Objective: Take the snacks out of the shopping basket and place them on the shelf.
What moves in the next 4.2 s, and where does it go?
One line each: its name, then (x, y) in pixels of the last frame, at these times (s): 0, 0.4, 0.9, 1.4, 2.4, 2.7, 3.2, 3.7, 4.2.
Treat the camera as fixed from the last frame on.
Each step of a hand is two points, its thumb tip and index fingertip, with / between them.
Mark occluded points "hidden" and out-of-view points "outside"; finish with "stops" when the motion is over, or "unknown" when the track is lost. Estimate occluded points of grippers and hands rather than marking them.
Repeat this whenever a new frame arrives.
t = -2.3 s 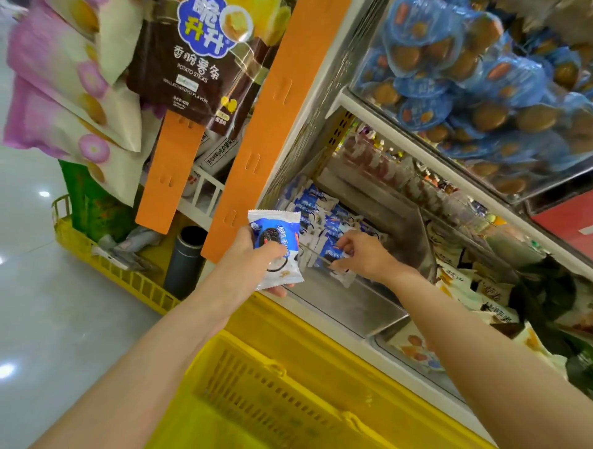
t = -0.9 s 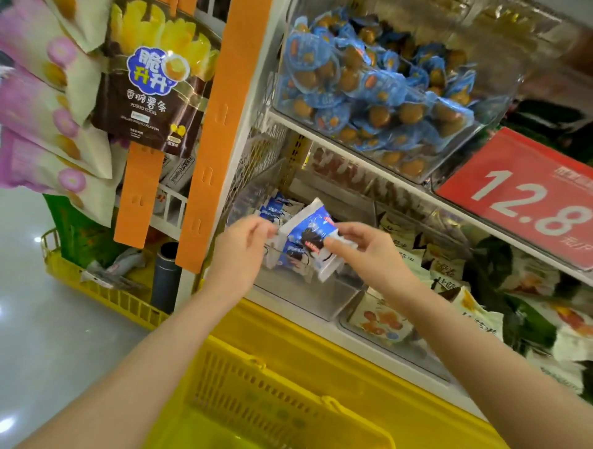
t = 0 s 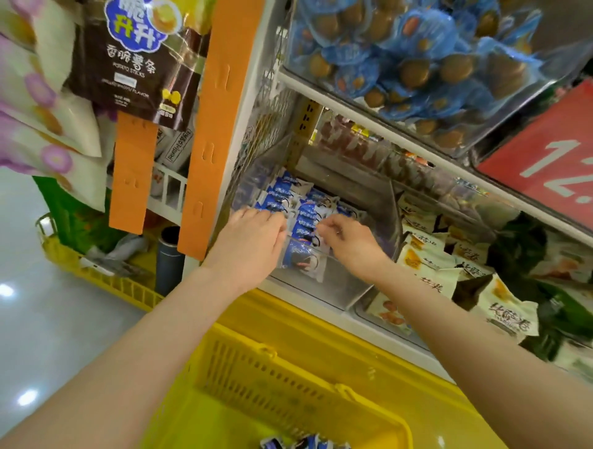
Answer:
yellow shopping basket: (269, 412) (269, 412) outside outside outside stops
blue and white Oreo packet: hidden hidden hidden hidden outside outside outside outside (239, 405)
blue and white Oreo packet: hidden hidden hidden hidden outside (306, 447) (292, 440) (278, 425) (296, 391)
blue and white Oreo packet: hidden hidden hidden hidden hidden hidden hidden outside (286, 434)
left hand: (287, 226)/(288, 221) (243, 335)/(252, 317) (153, 393)/(141, 401) (153, 390)/(141, 397) outside/(244, 440) outside/(242, 436) outside (244, 421)/(254, 411) (279, 422)/(268, 385)
right hand: (316, 225)/(317, 222) (319, 362)/(320, 322) outside outside/(308, 436) outside/(313, 439) (289, 440)/(307, 446) (290, 446)/(295, 439) (281, 447)/(292, 410) (295, 403)/(290, 381)

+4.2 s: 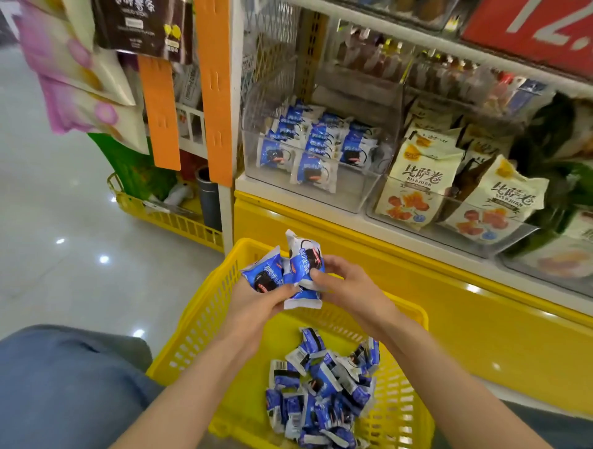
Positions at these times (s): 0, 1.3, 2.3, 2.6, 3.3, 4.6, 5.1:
blue and white Oreo packet: (266, 275) (242, 151) (280, 160) (291, 160) (295, 151) (358, 134) (360, 165)
blue and white Oreo packet: (306, 259) (350, 124) (323, 115) (323, 115) hidden hidden hidden
blue and white Oreo packet: (303, 293) (263, 138) (290, 159) (320, 138) (349, 143) (351, 161) (351, 161)
left hand: (297, 285)/(288, 263) (262, 146)/(249, 132) (297, 162)/(291, 136) (289, 139)/(294, 134) (285, 132)/(280, 127) (306, 134)/(302, 110) (301, 147)/(304, 149)
right hand: (307, 269)/(304, 259) (349, 126)/(351, 106) (283, 137)/(277, 158) (322, 120)/(322, 129) (350, 155)/(360, 139) (354, 126)/(365, 112) (348, 165)/(351, 154)

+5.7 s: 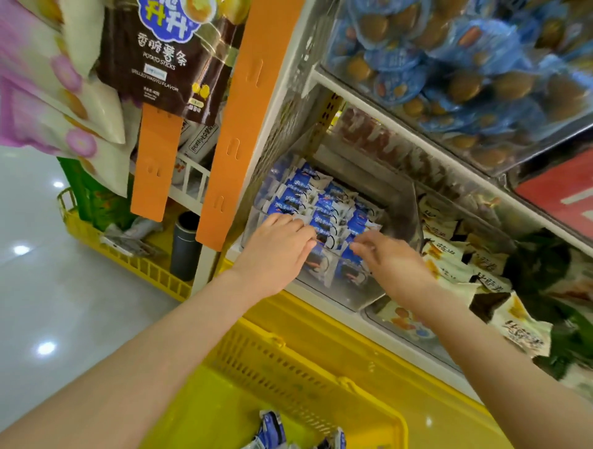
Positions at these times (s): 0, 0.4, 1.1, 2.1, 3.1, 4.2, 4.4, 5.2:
yellow shopping basket: (273, 407) (273, 407) outside (264, 399) stops
blue and white Oreo packet: hidden hidden outside (270, 448) (223, 446) (262, 376) (252, 339) (194, 224)
blue and white Oreo packet: hidden hidden hidden outside outside (308, 427) (301, 387) (228, 240)
blue and white Oreo packet: hidden hidden hidden hidden hidden (330, 424) (333, 390) (307, 209)
left hand: (315, 237)/(316, 235) (290, 297)/(298, 285) (161, 384)/(158, 382) outside/(277, 446) (237, 448)/(230, 431) (314, 400)/(313, 371) (308, 367)/(302, 336) (253, 230)/(247, 216)
right hand: (350, 241)/(353, 240) (352, 354)/(346, 335) outside/(309, 445) (300, 409)/(296, 407) outside (336, 425)/(298, 397) (335, 382)/(311, 365) (311, 208)/(323, 198)

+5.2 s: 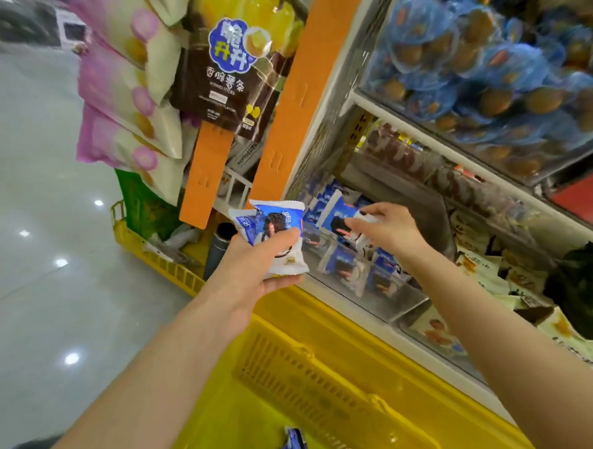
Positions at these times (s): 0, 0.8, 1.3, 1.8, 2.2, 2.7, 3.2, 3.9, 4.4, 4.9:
blue and white Oreo packet: (245, 225) (249, 226) (278, 241) (261, 227) (279, 234) (339, 249) (378, 234) (423, 271) (432, 281) (391, 270)
blue and white Oreo packet: (281, 235) (285, 237) (348, 216) (310, 237) (304, 239) stops
left hand: (298, 231)/(289, 220) (302, 232)/(291, 220) (285, 231)/(279, 225) (264, 222)/(258, 216) (281, 229)/(274, 215) (338, 244)/(341, 230) (363, 233)/(357, 214) (407, 273)/(407, 258) (431, 252)/(432, 236) (364, 242)/(353, 250)
right hand: (345, 217)/(355, 209) (322, 197)/(311, 212) (358, 207)/(349, 210) (312, 228)/(313, 226) (316, 206)/(319, 220) (346, 243)/(344, 227) (375, 262)/(380, 223) (427, 262)/(446, 222) (419, 274)/(410, 249) (387, 272)/(385, 255)

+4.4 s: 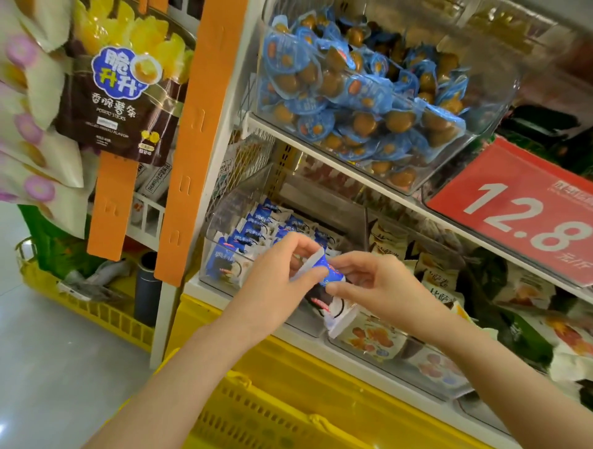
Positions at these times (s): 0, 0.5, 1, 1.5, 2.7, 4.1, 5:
blue and white Oreo packet: (327, 292) (315, 283) (307, 303) stops
left hand: (328, 263)/(327, 247) (277, 259)/(274, 267) (271, 261)/(275, 261) (240, 363)/(247, 351) outside/(174, 422) outside outside
right hand: (320, 286)/(314, 262) (312, 286)/(311, 269) (302, 273)/(306, 277) (300, 395)/(301, 373) outside outside outside

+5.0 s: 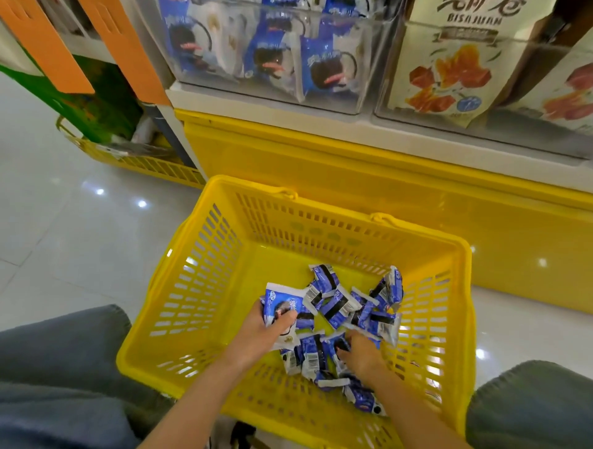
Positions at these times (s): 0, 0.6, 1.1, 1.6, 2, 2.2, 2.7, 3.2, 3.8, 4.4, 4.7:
blue and white Oreo packet: (266, 310) (252, 303) (235, 246) (128, 108) (34, 26) (33, 17) hidden hidden (96, 13) outside outside
blue and white Oreo packet: (284, 313) (270, 306) (258, 246) (168, 101) (68, 10) (66, 1) outside outside outside outside outside
blue and white Oreo packet: (341, 350) (329, 315) (314, 256) (301, 124) outside outside outside outside outside stops
left hand: (295, 308)/(288, 296) (281, 301)/(270, 293) (270, 246)/(257, 237) (188, 96)/(159, 80) outside outside outside outside outside outside outside
right hand: (338, 349)/(343, 338) (320, 325)/(327, 318) (305, 260)/(311, 246) (284, 113)/(293, 85) outside outside outside outside outside outside outside

